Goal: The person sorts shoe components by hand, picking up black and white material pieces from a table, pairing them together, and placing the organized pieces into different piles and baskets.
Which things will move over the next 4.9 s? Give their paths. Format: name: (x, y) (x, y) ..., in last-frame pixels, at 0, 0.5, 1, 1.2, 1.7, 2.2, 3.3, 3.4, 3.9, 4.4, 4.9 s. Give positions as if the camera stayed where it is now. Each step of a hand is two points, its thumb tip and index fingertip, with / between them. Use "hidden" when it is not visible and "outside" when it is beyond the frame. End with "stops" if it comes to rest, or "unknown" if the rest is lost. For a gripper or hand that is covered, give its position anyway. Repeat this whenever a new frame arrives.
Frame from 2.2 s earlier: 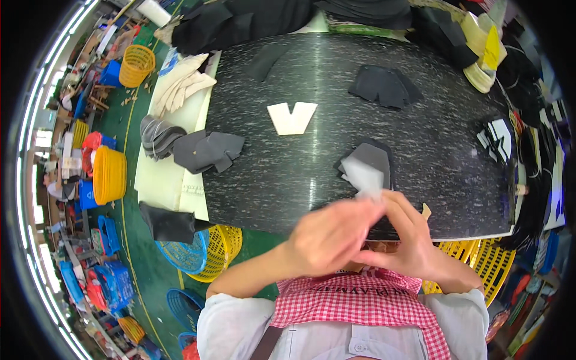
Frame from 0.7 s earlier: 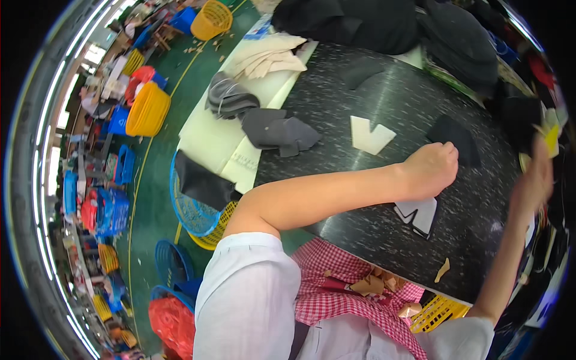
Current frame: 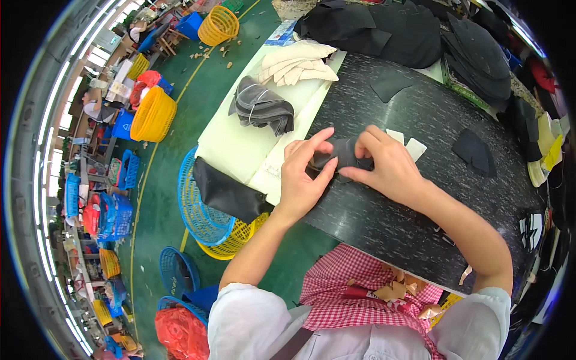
white V-notched adhesive piece: (409, 149) (409, 149) (409, 149) (409, 149) (409, 149) (409, 149) (461, 220) (462, 244) (466, 245) (424, 206) (435, 226)
gray V-notched piece: (347, 153) (368, 162) (437, 129) (468, 194) (441, 212) (438, 212) (442, 207) stops
black notched shoe piece: (455, 184) (439, 213) (439, 213) (439, 213) (439, 213) hidden hidden hidden hidden hidden hidden
left hand: (330, 164)/(329, 133) (359, 169)/(367, 145) (362, 147)/(375, 133) (359, 162)/(368, 136) (426, 216)/(442, 183) (419, 216)/(436, 190) (439, 217)/(458, 195) (446, 254)/(476, 223) (442, 270)/(468, 241) (402, 191)/(407, 178) (412, 230)/(422, 199)
right hand: (345, 173)/(365, 157) (370, 175)/(378, 160) (451, 146)/(446, 139) (477, 196)/(475, 196) (451, 214)/(453, 193) (449, 227)/(451, 217) (462, 238)/(462, 245) (457, 241)/(455, 250) (446, 254)/(449, 255) (412, 264)/(420, 272) (424, 242)/(423, 237)

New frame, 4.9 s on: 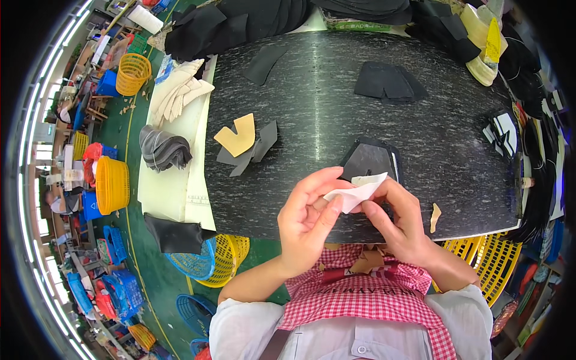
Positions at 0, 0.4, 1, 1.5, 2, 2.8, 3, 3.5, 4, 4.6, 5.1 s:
white V-notched adhesive piece: (356, 192) (360, 193) (365, 203) (377, 166) (371, 163) (389, 174) (389, 174) (389, 174) hidden hidden hidden
white V-notched piece with tan backing: (237, 139) (237, 139) (237, 139) (237, 139) (237, 139) (237, 139) (237, 139) (237, 139) (237, 139) (227, 137) (256, 134)
gray V-notched piece: hidden hidden hidden hidden hidden hidden hidden hidden hidden (246, 139) (289, 156)
black notched shoe piece: (387, 81) (387, 81) (387, 81) (387, 81) (387, 81) (379, 80) (382, 77) (383, 76) (379, 158) stops
left hand: (336, 204)/(332, 167) (342, 205)/(340, 173) (361, 245)/(373, 226) (357, 178)/(352, 125) (347, 169)/(364, 131) (380, 165)/(393, 139) (403, 135)/(404, 116) (402, 128)/(399, 120) (264, 178)/(242, 169) (247, 154)/(246, 145) (281, 171)/(278, 169)
right hand: (363, 207)/(361, 202) (372, 204)/(368, 208) (373, 263)/(371, 222) (390, 175)/(391, 144) (374, 169)/(375, 140) (398, 98)/(394, 83) (402, 96)/(396, 84) (409, 93)/(400, 82) (357, 140)/(346, 130) (267, 126)/(252, 114) (283, 146)/(267, 137)

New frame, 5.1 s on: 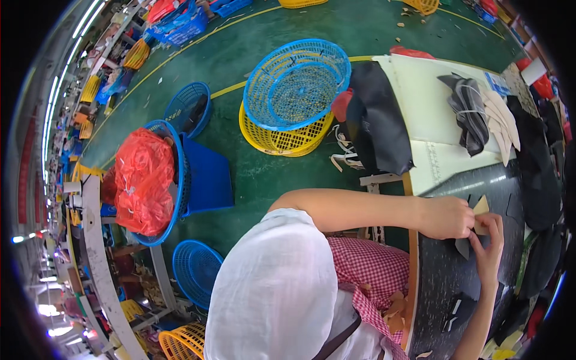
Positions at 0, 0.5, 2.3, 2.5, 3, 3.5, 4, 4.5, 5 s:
white V-notched piece with tan backing: (481, 214) (513, 232) (512, 237) (512, 237) (512, 237) (519, 240) (445, 316) (448, 345) (450, 333)
gray V-notched piece: (464, 243) (497, 219) (439, 322) (458, 315) (456, 313) (457, 304) stops
left hand: (452, 235)/(452, 232) (488, 223)/(487, 218) (446, 311)/(475, 300) (460, 305)/(481, 303) (458, 299)/(477, 307) (516, 237)/(519, 236) (439, 310)/(455, 312) (432, 334)/(452, 329) (432, 332)/(442, 331)
right hand: (471, 236)/(478, 223) (513, 255)/(519, 247) (437, 326)/(447, 317) (452, 321)/(464, 317) (454, 322)/(461, 323) (445, 321)/(460, 318) (436, 329)/(428, 325) (446, 350)/(437, 349) (405, 348)/(439, 335)

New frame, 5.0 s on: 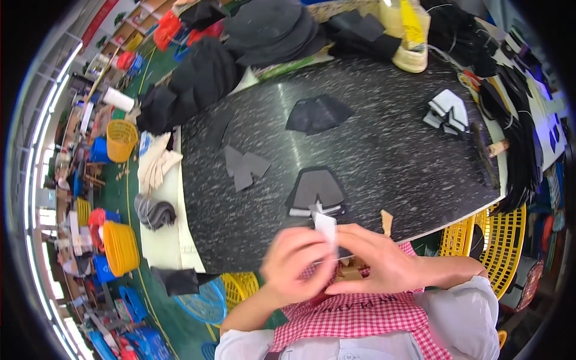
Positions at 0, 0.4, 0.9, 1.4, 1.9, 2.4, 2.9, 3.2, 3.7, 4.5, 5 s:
white V-notched piece with tan backing: (324, 229) (330, 230) (322, 190) (326, 227) (456, 106) (448, 103) stops
gray V-notched piece: (250, 169) (250, 169) (250, 169) (250, 169) (250, 169) (250, 169) (250, 169) (263, 178) (268, 194) (250, 236) (319, 189)
gray V-notched piece: (233, 158) (233, 158) (233, 158) (233, 158) (233, 158) (233, 158) (235, 156) hidden hidden (265, 140) (265, 140)
black notched shoe piece: (318, 113) (318, 113) (318, 113) (318, 113) (318, 113) (312, 111) (317, 194) (324, 195) stops
left hand: (321, 255)/(317, 245) (317, 234)/(310, 204) (315, 193)/(313, 167) (283, 196)/(281, 192) (339, 160)/(332, 130) (334, 156)/(329, 133) (234, 156)/(232, 138) (250, 184)/(245, 183) (246, 215)/(240, 213) (267, 223)/(259, 215) (315, 198)/(307, 160)
right hand: (335, 291)/(327, 244) (340, 239)/(334, 220) (333, 188)/(326, 168) (341, 261)/(316, 218) (464, 117)/(463, 88) (339, 118)/(327, 106) (307, 183)/(292, 168) (279, 168)/(264, 157) (258, 181)/(260, 183) (276, 231)/(269, 219) (340, 188)/(332, 162)

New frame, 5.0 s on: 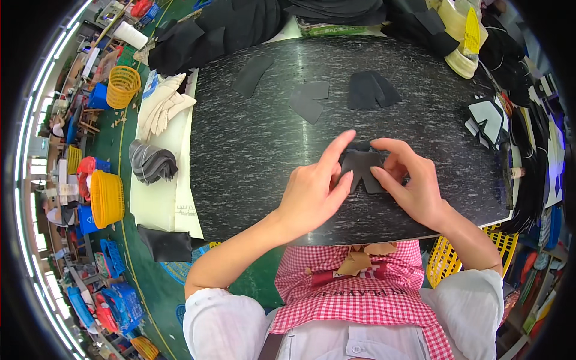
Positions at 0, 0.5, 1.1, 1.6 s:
gray V-notched piece: (362, 168) (363, 167) (374, 192) (374, 192)
gray V-notched piece: (308, 98) (308, 98) (305, 134) (303, 170)
left hand: (347, 177)/(347, 133) (350, 175)/(354, 161) (358, 226)/(353, 193) (398, 274)/(401, 260)
right hand: (377, 172)/(374, 142) (378, 176)/(376, 156) (327, 91)/(314, 78) (298, 168)/(286, 159)

